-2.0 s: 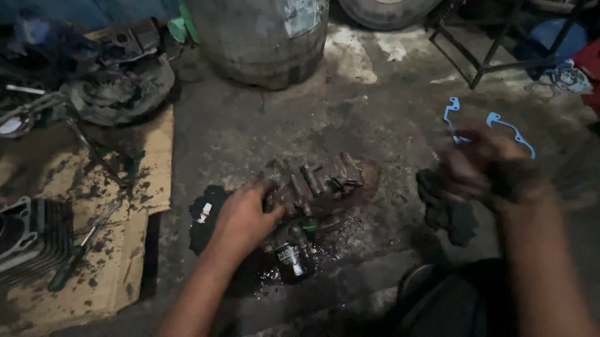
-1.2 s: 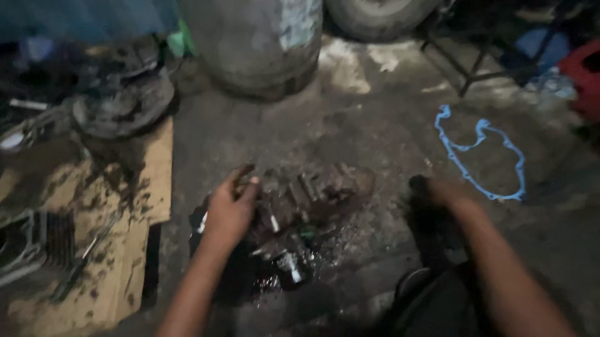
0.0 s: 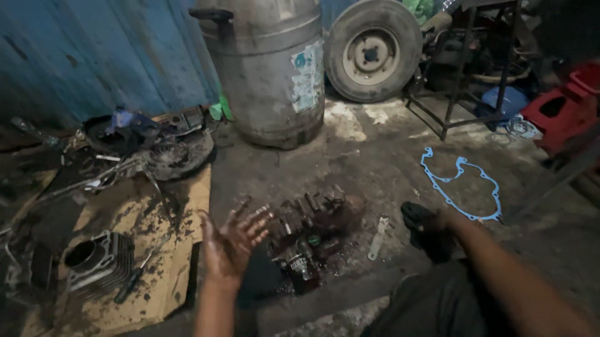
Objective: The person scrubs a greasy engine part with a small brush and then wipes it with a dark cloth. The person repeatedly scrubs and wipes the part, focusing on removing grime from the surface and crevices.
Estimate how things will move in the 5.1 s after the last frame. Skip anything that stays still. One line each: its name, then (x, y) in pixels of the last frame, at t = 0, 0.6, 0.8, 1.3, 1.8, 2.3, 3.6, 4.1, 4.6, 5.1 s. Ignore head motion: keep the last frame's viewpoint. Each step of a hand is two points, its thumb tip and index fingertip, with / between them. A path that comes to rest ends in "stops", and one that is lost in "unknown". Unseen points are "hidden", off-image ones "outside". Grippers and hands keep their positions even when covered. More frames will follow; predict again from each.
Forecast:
dark cloth: (427, 229) (393, 164) (385, 192) (342, 221) (325, 239) (360, 205) (381, 227) (353, 223) (348, 230) (338, 221)
left hand: (194, 210)/(244, 199) (207, 203)/(243, 189) (338, 240)/(319, 182) (321, 189)/(326, 190) (342, 200)/(330, 181) (329, 217)/(330, 198) (401, 299)/(408, 284) (252, 198)/(302, 172) (277, 215)/(302, 181) (313, 228)/(306, 189)
right hand: (413, 209)/(424, 206) (417, 163)/(421, 159) (400, 166)/(408, 185) (385, 206)/(389, 213) (375, 187)/(375, 204) (434, 146)/(424, 157) (379, 210)/(370, 202) (377, 231)/(372, 201) (357, 225)/(359, 205) (339, 231)/(340, 218)

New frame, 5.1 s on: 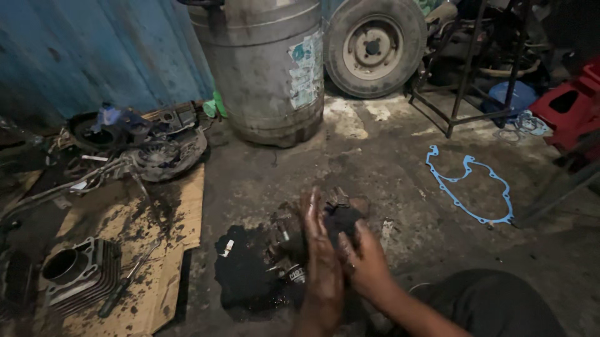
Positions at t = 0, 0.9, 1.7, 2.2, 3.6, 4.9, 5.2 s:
dark cloth: (343, 227) (366, 243) (367, 245) (353, 229) (311, 231) (298, 267) (290, 245)
left hand: (317, 240)/(308, 194) (317, 228)/(288, 189) (364, 247)/(321, 188) (343, 221)/(316, 193) (298, 220)/(300, 204) (273, 216)/(313, 211) (272, 209)/(294, 198)
right hand: (341, 236)/(343, 222) (384, 215)/(347, 209) (371, 200)/(359, 207) (393, 191)/(346, 195) (408, 186)/(330, 168) (319, 262)/(322, 204) (338, 243)/(333, 196)

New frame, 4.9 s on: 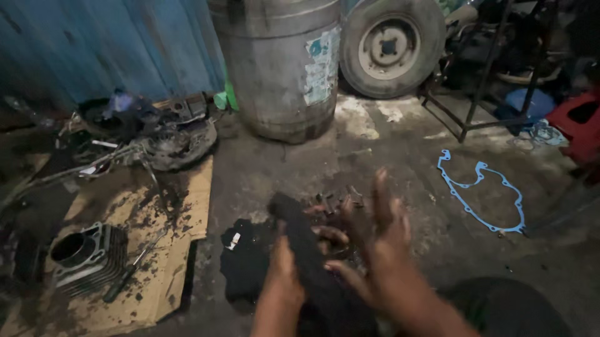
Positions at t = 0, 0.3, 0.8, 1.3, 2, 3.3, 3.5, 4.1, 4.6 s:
dark cloth: (309, 262) (302, 239) (437, 190) (318, 242) (340, 221) (354, 229) (381, 233) (303, 242) (305, 263)
left hand: (286, 208)/(328, 206) (287, 201)/(309, 192) (268, 203)/(334, 176) (259, 209)/(312, 175) (263, 207)/(328, 178) (338, 239)/(372, 236) (389, 269)/(390, 228) (260, 213)/(293, 187) (213, 217)/(264, 158)
right hand: (333, 259)/(344, 200) (354, 241)/(351, 193) (435, 178)/(430, 172) (328, 267)/(317, 249) (359, 235)/(348, 212) (361, 233)/(364, 219) (397, 205)/(391, 219) (323, 281)/(312, 247) (315, 281)/(313, 256)

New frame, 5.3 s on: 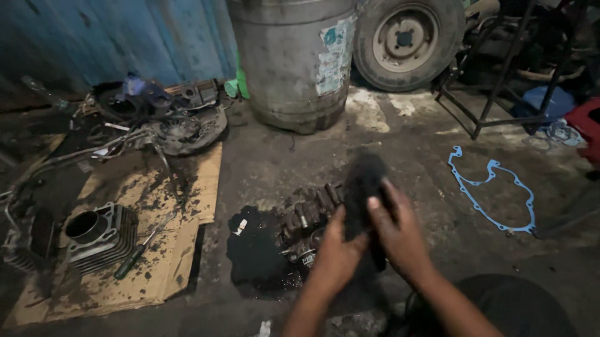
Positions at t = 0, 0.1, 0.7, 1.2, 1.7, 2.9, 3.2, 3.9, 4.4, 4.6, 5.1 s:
dark cloth: (366, 201) (351, 203) (333, 229) (329, 218) (349, 242) (330, 219) (373, 236) (355, 228) (286, 221) (278, 221) (340, 264)
left hand: (368, 234)/(343, 206) (356, 228)/(337, 207) (327, 206)/(322, 191) (329, 212)/(317, 192) (361, 234)/(341, 200) (319, 195)/(304, 177) (384, 227)/(351, 189) (363, 225)/(331, 196) (268, 193)/(246, 174) (267, 192)/(256, 168) (331, 222)/(346, 214)
right hand: (374, 204)/(384, 182) (360, 214)/(365, 191) (348, 226)/(344, 232) (405, 195)/(366, 180) (389, 219)/(356, 177) (458, 203)/(383, 170) (469, 229)/(415, 163) (451, 206)/(382, 162) (310, 262)/(304, 233) (369, 244)/(329, 231) (338, 311)/(337, 245)

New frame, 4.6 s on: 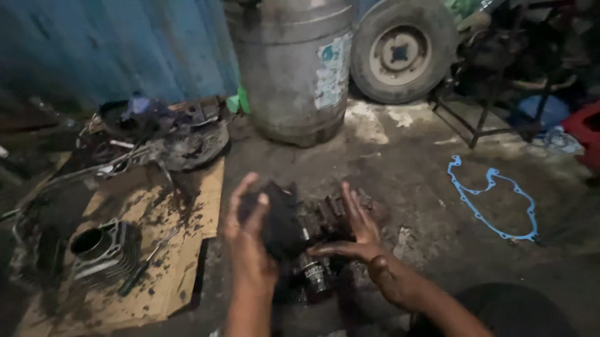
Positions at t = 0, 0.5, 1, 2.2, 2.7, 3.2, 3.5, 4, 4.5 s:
dark cloth: (279, 229) (341, 272) (339, 238) (319, 227) (336, 225) (307, 216) (355, 235) (422, 194) (308, 319)
left hand: (268, 200)/(257, 177) (332, 229)/(347, 222) (319, 213)/(315, 210) (312, 224)/(317, 213) (339, 220)/(318, 238) (318, 208)/(322, 215) (359, 243)/(377, 239) (345, 227)/(361, 210) (218, 210)/(207, 203)
right hand: (370, 252)/(330, 239) (339, 319)/(338, 253) (342, 290)/(348, 278) outside/(310, 248) (335, 322)/(333, 276) (344, 281)/(342, 256) (355, 253)/(348, 223) (429, 190)/(440, 171) (313, 322)/(298, 309)

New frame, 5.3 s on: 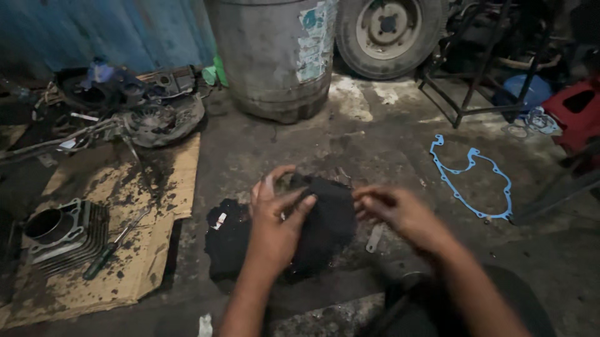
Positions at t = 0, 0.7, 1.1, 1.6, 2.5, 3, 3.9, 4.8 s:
dark cloth: (321, 223) (330, 270) (336, 250) (418, 201) (361, 208) (357, 224) (370, 213) (366, 210)
left hand: (313, 199)/(307, 188) (334, 232)/(346, 212) (307, 217)/(312, 196) (358, 224)/(360, 206) (353, 188)/(330, 159) (357, 190)/(329, 168) (352, 198)/(339, 170) (349, 198)/(331, 165)
right hand: (362, 202)/(353, 197) (363, 226)/(344, 224) (368, 270)/(341, 257) (416, 172)/(420, 161) (367, 214)/(362, 194) (364, 235)/(362, 215) (373, 227)/(375, 210) (364, 225)/(370, 205)

